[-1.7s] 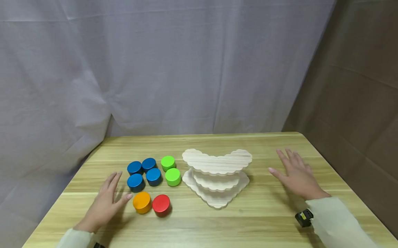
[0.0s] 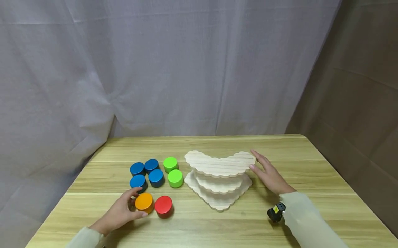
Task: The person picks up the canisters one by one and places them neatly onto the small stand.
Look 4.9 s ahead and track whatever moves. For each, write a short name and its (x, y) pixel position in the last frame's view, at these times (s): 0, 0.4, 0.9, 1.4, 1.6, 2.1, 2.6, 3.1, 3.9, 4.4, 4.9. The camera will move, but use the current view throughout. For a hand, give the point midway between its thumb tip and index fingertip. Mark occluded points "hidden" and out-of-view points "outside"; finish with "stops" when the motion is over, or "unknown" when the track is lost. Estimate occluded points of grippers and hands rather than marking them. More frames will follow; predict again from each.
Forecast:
orange round canister: (145, 203) (145, 203) (145, 202) (142, 197) (141, 190) (153, 171) (175, 158) (198, 151) (234, 150) (242, 151) (246, 154)
left hand: (153, 199) (154, 200) (155, 202) (153, 196) (152, 189) (164, 170) (185, 157) (208, 150) (243, 150) (251, 151) (253, 154)

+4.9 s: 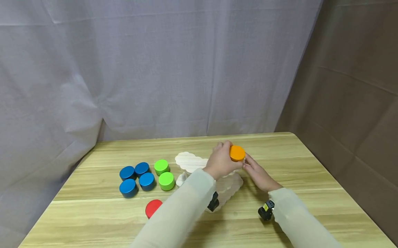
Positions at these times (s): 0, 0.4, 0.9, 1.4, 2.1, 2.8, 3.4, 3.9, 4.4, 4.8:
left hand: (244, 154) (242, 153) (233, 150) (208, 156) (165, 164) (141, 172) (136, 179) (136, 183) (138, 185) (138, 186)

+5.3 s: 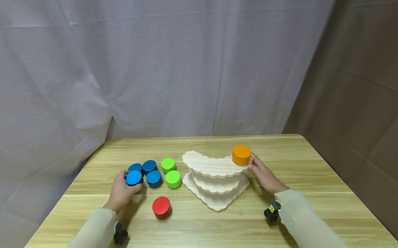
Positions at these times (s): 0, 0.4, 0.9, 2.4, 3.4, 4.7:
blue round canister: (134, 180) (140, 171) (158, 160) (218, 154) (228, 159) (227, 160)
left hand: (144, 178) (149, 169) (167, 159) (226, 154) (235, 159) (195, 167)

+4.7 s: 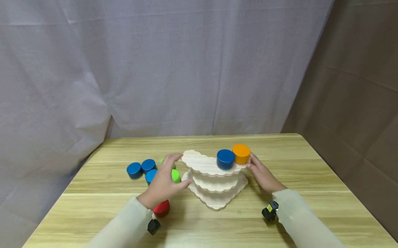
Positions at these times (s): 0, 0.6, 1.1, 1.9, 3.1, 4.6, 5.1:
red round canister: (161, 207) (161, 207) (161, 207) (160, 206) (162, 198) (189, 160) (200, 157)
left hand: (194, 166) (171, 177) (168, 190) (169, 204) (173, 198) (198, 160) (208, 157)

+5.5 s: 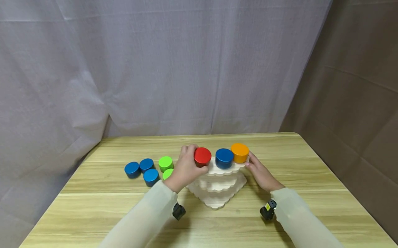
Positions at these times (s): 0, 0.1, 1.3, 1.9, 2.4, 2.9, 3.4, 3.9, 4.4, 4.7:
left hand: (210, 158) (211, 159) (212, 158) (197, 154) (178, 159) (166, 165) (159, 167) (158, 170) (158, 172) (158, 174)

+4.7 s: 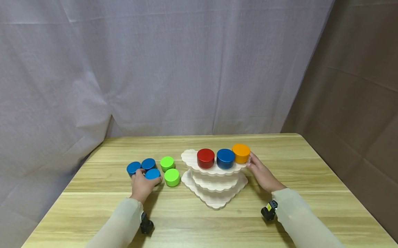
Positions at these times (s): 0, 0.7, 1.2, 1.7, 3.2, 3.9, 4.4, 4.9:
blue round canister: (153, 176) (153, 176) (150, 171) (151, 164) (178, 150) (186, 151) stops
left hand: (160, 173) (160, 176) (158, 171) (159, 164) (186, 150) (194, 151) stops

